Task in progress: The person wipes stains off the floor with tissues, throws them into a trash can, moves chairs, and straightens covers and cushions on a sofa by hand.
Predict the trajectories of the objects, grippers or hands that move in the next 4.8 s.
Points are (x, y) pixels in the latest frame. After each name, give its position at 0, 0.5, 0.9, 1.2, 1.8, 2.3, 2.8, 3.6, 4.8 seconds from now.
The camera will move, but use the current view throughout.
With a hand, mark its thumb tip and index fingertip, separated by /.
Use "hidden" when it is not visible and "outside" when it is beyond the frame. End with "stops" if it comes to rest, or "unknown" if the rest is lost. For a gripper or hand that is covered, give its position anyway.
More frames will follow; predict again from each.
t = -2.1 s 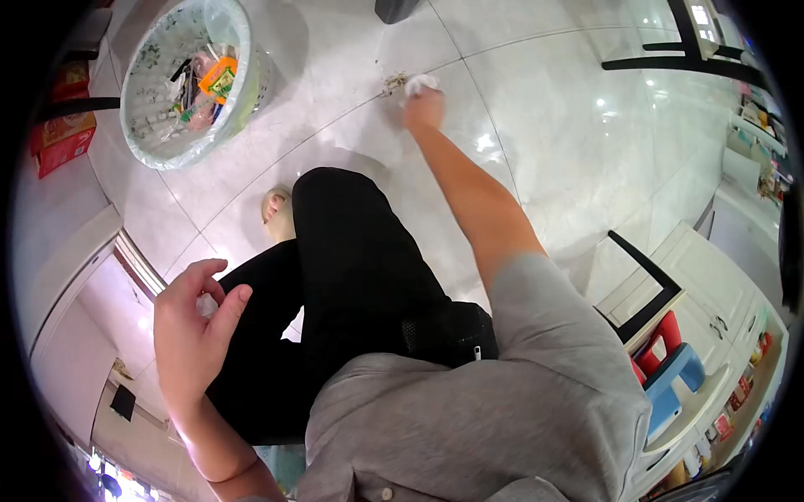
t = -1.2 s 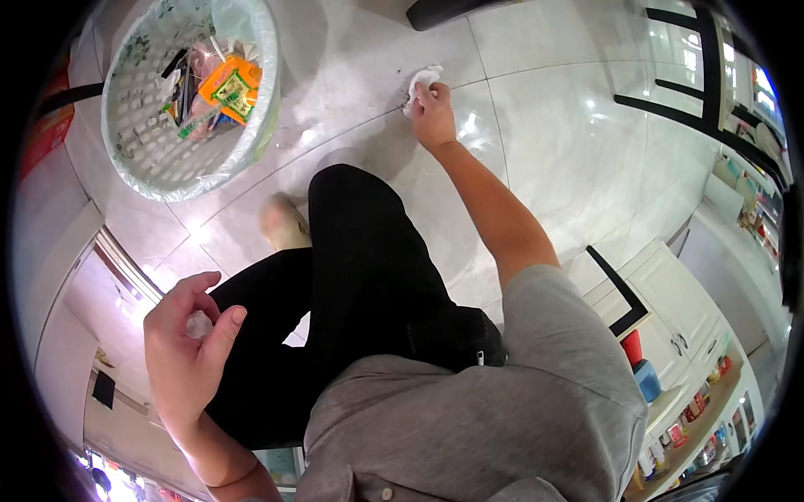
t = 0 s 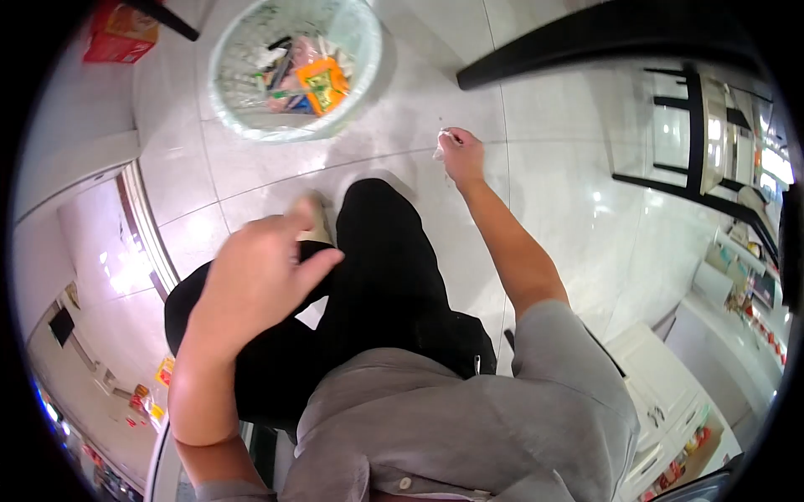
large crumpled white tissue: (442, 143) (313, 77) (305, 70) (300, 65) (319, 81) (454, 81) (489, 191) (463, 130) (476, 167)
left hand: (329, 258)/(307, 233) (410, 380)/(387, 358) (397, 389)/(374, 370) (381, 388)/(357, 368) (388, 387)/(365, 370) (381, 386)/(367, 356) (379, 361)/(365, 325) (349, 332)/(328, 294) (341, 344)/(322, 305)
right hand: (441, 137)/(441, 135) (315, 66)/(311, 52) (317, 92)/(316, 81) (314, 72)/(317, 58) (336, 86)/(341, 75) (469, 75)/(462, 62) (499, 197)/(498, 193) (468, 139)/(467, 134) (462, 176)/(466, 175)

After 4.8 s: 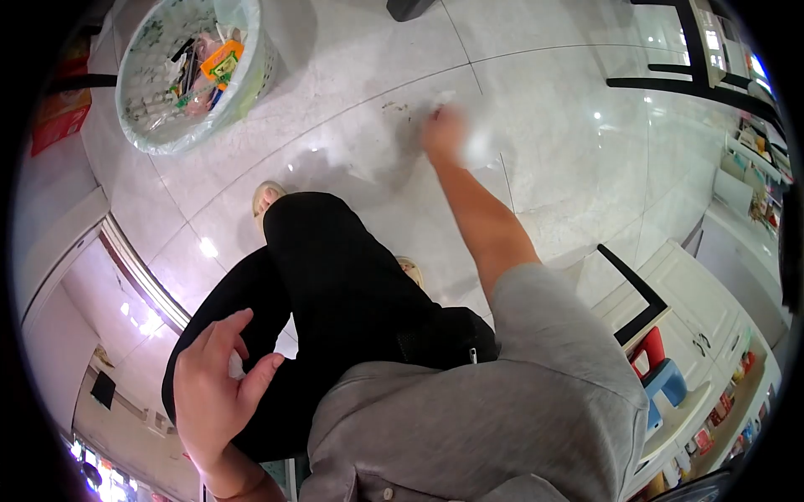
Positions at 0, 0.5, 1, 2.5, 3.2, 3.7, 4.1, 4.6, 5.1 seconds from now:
large crumpled white tissue: (442, 100) (448, 194) (368, 199) (365, 116) (428, 77) (465, 101) (454, 116) stops
small white tissue wad: (235, 365) (251, 382) (255, 390) (288, 374) (265, 365) hidden hidden hidden hidden
left hand: (277, 359)/(245, 316) (292, 372)/(256, 338) (290, 376)/(254, 348) (328, 362)/(295, 327) (308, 354)/(272, 314) (306, 368)/(270, 327) (305, 369)/(269, 333) (305, 379)/(273, 345) (330, 398)/(302, 364)
right hand: (429, 114)/(434, 113) (459, 186)/(463, 184) (372, 217)/(371, 210) (379, 124)/(381, 122) (423, 89)/(420, 83) (454, 115)/(457, 110) (386, 109)/(384, 97) (380, 108)/(378, 104) (183, 87)/(181, 77)

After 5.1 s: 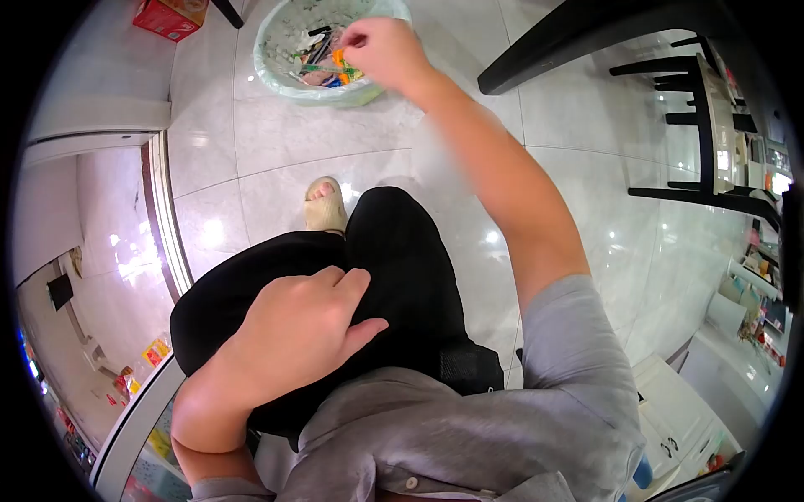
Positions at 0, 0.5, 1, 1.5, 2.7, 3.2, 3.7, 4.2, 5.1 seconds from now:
pale green trash basket with plastic liner: (327, 50) (327, 50) (327, 50) (327, 50) (327, 50) (327, 50) (327, 50) (305, 41) (281, 50)
large crumpled white tissue: (503, 180) (503, 180) (503, 180) (503, 180) hidden (504, 167) hidden hidden (451, 64)
small white tissue wad: hidden hidden hidden hidden hidden hidden (266, 124) (240, 102) (218, 117)
left hand: (368, 329)/(359, 285) (368, 330)/(355, 287) (375, 316)/(362, 274) (368, 313)/(346, 270) (380, 317)/(365, 275) (347, 305)/(329, 261) (297, 84)/(288, 105) (259, 74)/(261, 80) (232, 88)/(233, 93)
right hand: (350, 51)/(350, 43) (414, 53)/(415, 41) (456, 160)/(458, 158) (453, 155)/(452, 147) (350, 58)/(354, 51) (489, 165)/(501, 156) (505, 170)/(508, 163) (424, 82)/(419, 78) (461, 83)/(458, 76)

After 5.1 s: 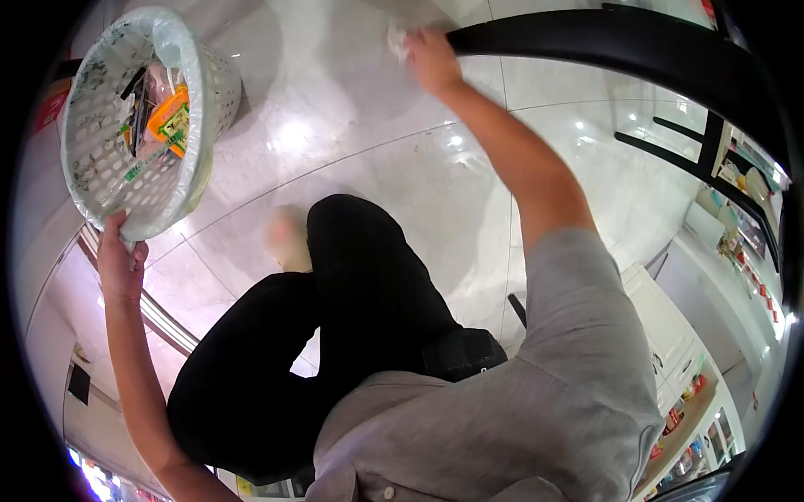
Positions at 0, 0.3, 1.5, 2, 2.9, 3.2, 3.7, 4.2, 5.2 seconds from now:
large crumpled white tissue: (398, 41) (472, 110) (430, 184) (388, 179) (405, 144) hidden hidden hidden hidden
small white tissue wad: (131, 259) hidden hidden hidden (166, 414) (168, 422) (177, 434) hidden hidden
left hand: (121, 213)/(126, 212) (124, 208)/(130, 208) (201, 379)/(173, 343) (188, 374)/(167, 347) (188, 385)/(168, 359) (191, 397)/(168, 367) (196, 410)/(177, 386) (188, 406)/(171, 382) (184, 402)/(168, 378)
right hand: (414, 53)/(408, 43) (480, 126)/(476, 118) (426, 192)/(431, 187) (392, 177)/(394, 178) (403, 160)/(402, 144) (393, 156)/(397, 151) (387, 160)/(389, 150) (438, 158)/(445, 146) (454, 168)/(457, 165)

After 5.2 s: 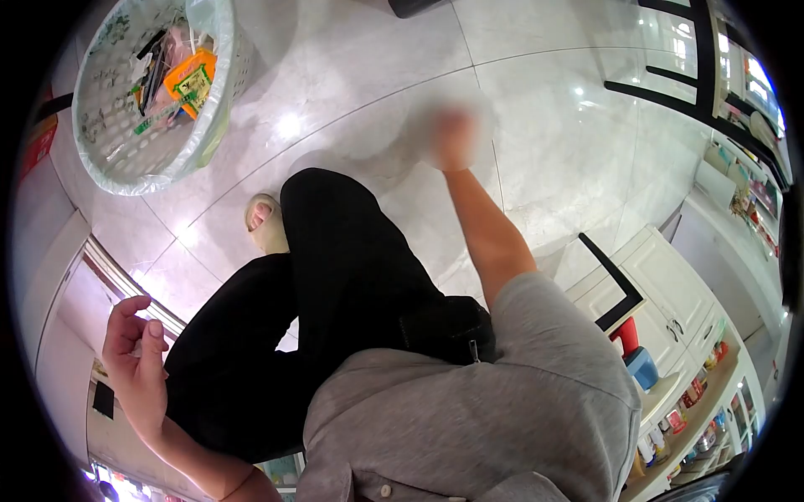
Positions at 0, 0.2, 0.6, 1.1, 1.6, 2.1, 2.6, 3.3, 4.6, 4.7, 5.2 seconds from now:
pale green trash basket with plastic liner: (160, 90) (160, 90) (160, 90) (160, 90) (160, 90) (160, 90) (160, 90) (160, 90) (183, 53) (183, 63) (153, 403)
large crumpled white tissue: hidden (382, 79) (352, 97) (317, 120) (286, 143) (415, 119) (473, 132) hidden (120, 273) (60, 282) (152, 477)
small white tissue wad: hidden hidden hidden (169, 398) (211, 425) (217, 435) (218, 429) hidden hidden hidden hidden
left hand: (154, 318)/(147, 301) (153, 320)/(149, 303) (158, 326)/(150, 312) (191, 374)/(169, 355) (228, 406)/(210, 392) (231, 413)/(209, 392) (231, 405)/(215, 387) (229, 409)/(214, 397) (142, 145)/(168, 155) (136, 172)/(155, 184) (195, 482)/(207, 475)
right hand: (441, 114)/(444, 111) (376, 91)/(381, 81) (407, 103)/(405, 91) (345, 135)/(344, 124) (296, 150)/(299, 142) (416, 126)/(419, 117) (467, 143)/(468, 133) (324, 93)/(328, 87) (91, 251)/(98, 214) (37, 276)/(51, 226) (145, 477)/(128, 455)

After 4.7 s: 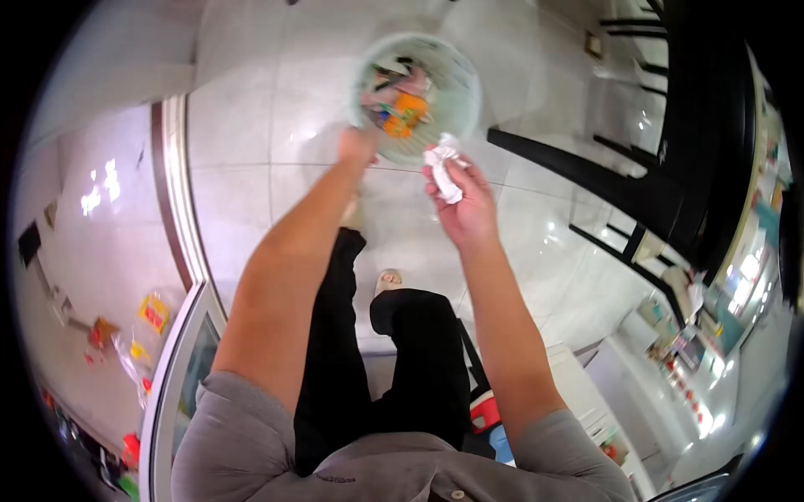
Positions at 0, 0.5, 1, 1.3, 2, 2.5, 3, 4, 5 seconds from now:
pale green trash basket with plastic liner: (413, 98) (334, 241) (146, 247) (82, 227) (67, 151) (102, 127) stops
large crumpled white tissue: (443, 168) (335, 273) (131, 277) (47, 273) (52, 162) (90, 153) (89, 169) (101, 153) (210, 173)
left hand: (376, 129)/(371, 142) (290, 317)/(299, 317) (138, 328)/(148, 323) (78, 301)/(87, 299) (55, 196)/(57, 206) (86, 161)/(89, 166) (83, 187)/(85, 192) (86, 182)/(88, 186) (87, 135)/(87, 132)
right hand: (453, 162)/(444, 150) (336, 268)/(333, 248) (121, 259)/(125, 257) (46, 276)/(48, 266) (51, 154)/(55, 156) (87, 154)/(94, 145) (86, 166)/(94, 158) (97, 155)/(104, 144) (210, 173)/(216, 172)

